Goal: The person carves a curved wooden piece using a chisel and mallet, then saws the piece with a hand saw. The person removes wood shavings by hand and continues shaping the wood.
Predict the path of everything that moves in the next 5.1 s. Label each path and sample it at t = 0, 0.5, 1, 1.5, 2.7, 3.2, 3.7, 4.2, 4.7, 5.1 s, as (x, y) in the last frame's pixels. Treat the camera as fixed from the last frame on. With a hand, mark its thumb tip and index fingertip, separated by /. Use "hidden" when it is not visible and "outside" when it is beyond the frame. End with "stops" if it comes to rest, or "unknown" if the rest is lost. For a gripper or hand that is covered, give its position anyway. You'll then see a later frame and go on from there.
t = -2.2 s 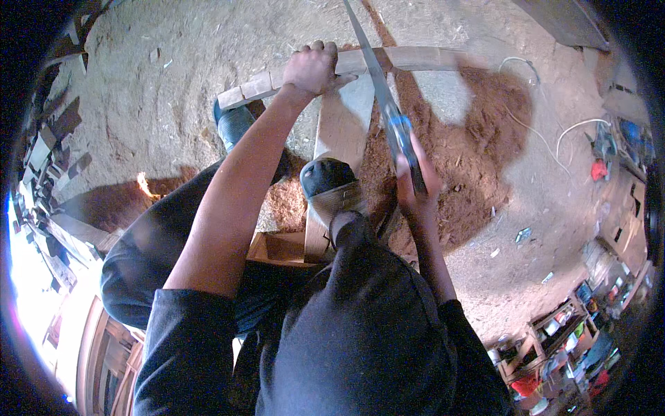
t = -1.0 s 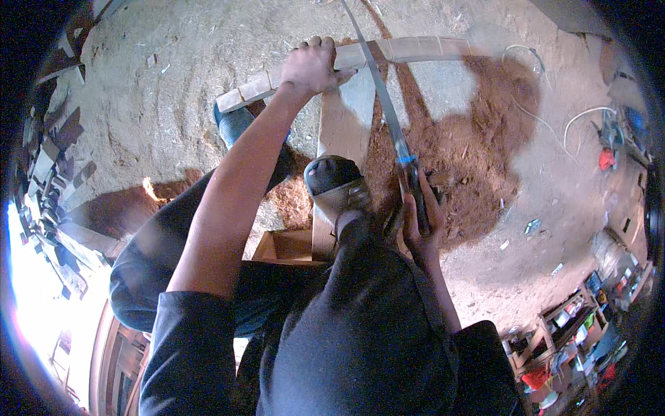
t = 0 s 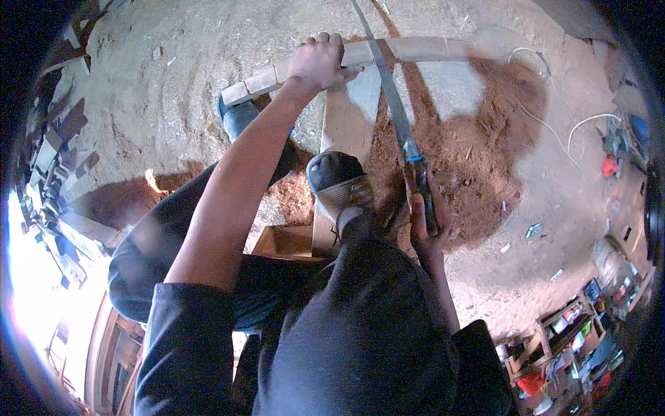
hand saw: (404, 133) (402, 114) (416, 126) (413, 129) (394, 79) (391, 76) (391, 74) (388, 76) (389, 79) (394, 88)
right hand: (416, 188)/(427, 163) (418, 169)/(427, 144) (431, 191)/(442, 164) (430, 192)/(440, 168) (409, 133)/(417, 109) (407, 125)/(415, 103) (409, 118)/(415, 97) (409, 121)/(414, 104) (400, 136)/(410, 113) (408, 141)/(415, 119)

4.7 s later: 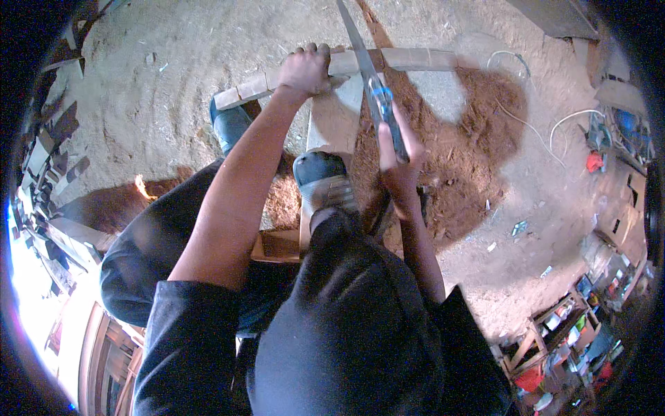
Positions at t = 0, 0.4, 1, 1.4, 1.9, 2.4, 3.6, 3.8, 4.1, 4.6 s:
hand saw: (372, 83) (377, 91) (377, 82) (381, 100) (381, 99) (381, 105) (396, 120) (384, 120) (372, 114) (373, 90)
right hand: (383, 136)/(393, 114) (391, 141)/(398, 120) (385, 130)/(395, 108) (390, 147)/(399, 124) (396, 152)/(407, 129) (397, 154)/(405, 132) (414, 196)/(424, 193) (395, 192)/(403, 193) (384, 183)/(385, 188) (378, 144)/(381, 159)

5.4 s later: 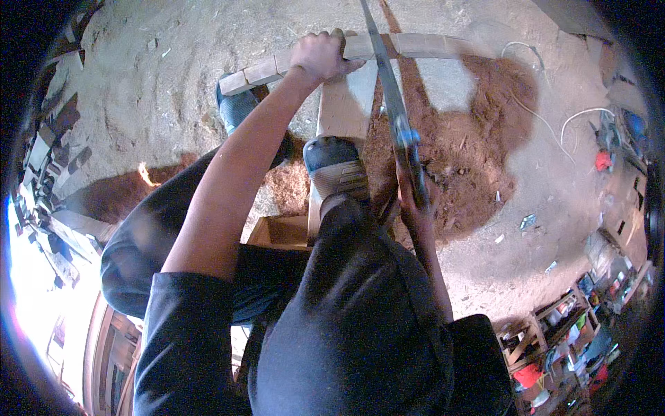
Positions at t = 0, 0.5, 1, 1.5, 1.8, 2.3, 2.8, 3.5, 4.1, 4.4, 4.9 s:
hand saw: (397, 112) (398, 104) (398, 105) (404, 122) (398, 94) (394, 93) (398, 83) (399, 138) (404, 160) (404, 86) (406, 52)
left hand: (362, 63)/(334, 42) (363, 65)/(336, 41) (364, 67)/(338, 44) (368, 69)/(348, 44) (365, 69)/(351, 40) (364, 67)/(345, 39) (359, 67)/(341, 41) (357, 70)/(338, 43) (367, 72)/(347, 44) (363, 68)/(347, 41) (358, 64)/(341, 38)
right hand: (400, 171)/(401, 175) (399, 158)/(399, 159) (401, 167)/(401, 171) (403, 186)/(404, 186) (398, 155)/(399, 164) (401, 163)/(402, 162) (394, 152)/(398, 144) (398, 201)/(399, 201) (401, 217)/(402, 219) (393, 153)/(398, 154) (396, 97)/(394, 102)

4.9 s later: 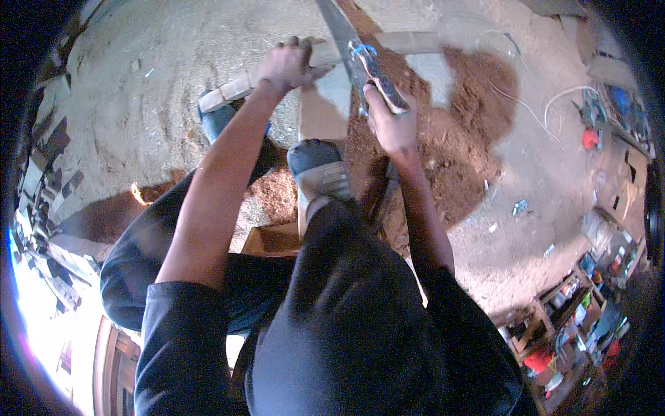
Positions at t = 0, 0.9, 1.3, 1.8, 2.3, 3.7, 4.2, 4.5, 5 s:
hand saw: (353, 50) (492, 148) (505, 157) stops
curved wooden piece with saw cuts: (325, 53) (338, 72) (340, 64) (317, 54) (306, 75) (303, 62) (301, 71) (285, 78) (273, 91)
left hand: (331, 69)/(312, 45) (306, 84)/(299, 51) (299, 73)/(300, 43) (263, 60)/(248, 62) (250, 104)/(233, 74) (247, 90)/(251, 60) (240, 98)/(257, 72) (228, 101)/(237, 83) (230, 116)/(227, 96)
right hand: (369, 96)/(368, 102) (450, 193)/(460, 187) (476, 90)/(461, 91) (434, 51)/(431, 53) (409, 72)/(419, 70) (400, 41)/(397, 48) (404, 51)/(405, 62) (379, 57)/(379, 77) (379, 64)/(386, 65)

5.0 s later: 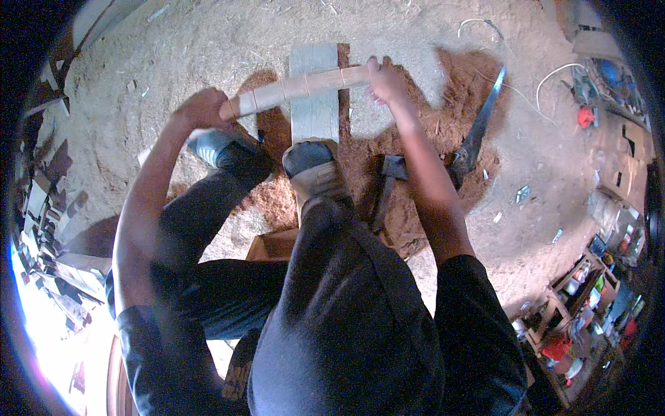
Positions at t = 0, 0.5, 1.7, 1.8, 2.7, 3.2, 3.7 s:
curved wooden piece with saw cuts: (262, 99) (277, 101) (261, 107) stops
chisel with frayed handle end: hidden hidden (437, 109) (412, 79) (313, 46) (320, 49) (311, 44)
left hand: (224, 127)/(220, 108) (259, 121)/(245, 102) (439, 140)/(433, 105) (433, 94)/(425, 81) (328, 36)/(336, 30) (337, 39)/(346, 32) (327, 34)/(332, 32)
right hand: (362, 64)/(370, 65) (388, 66)/(394, 63) (422, 132)/(432, 123) (419, 116)/(424, 107) (380, 193)/(378, 195) stops

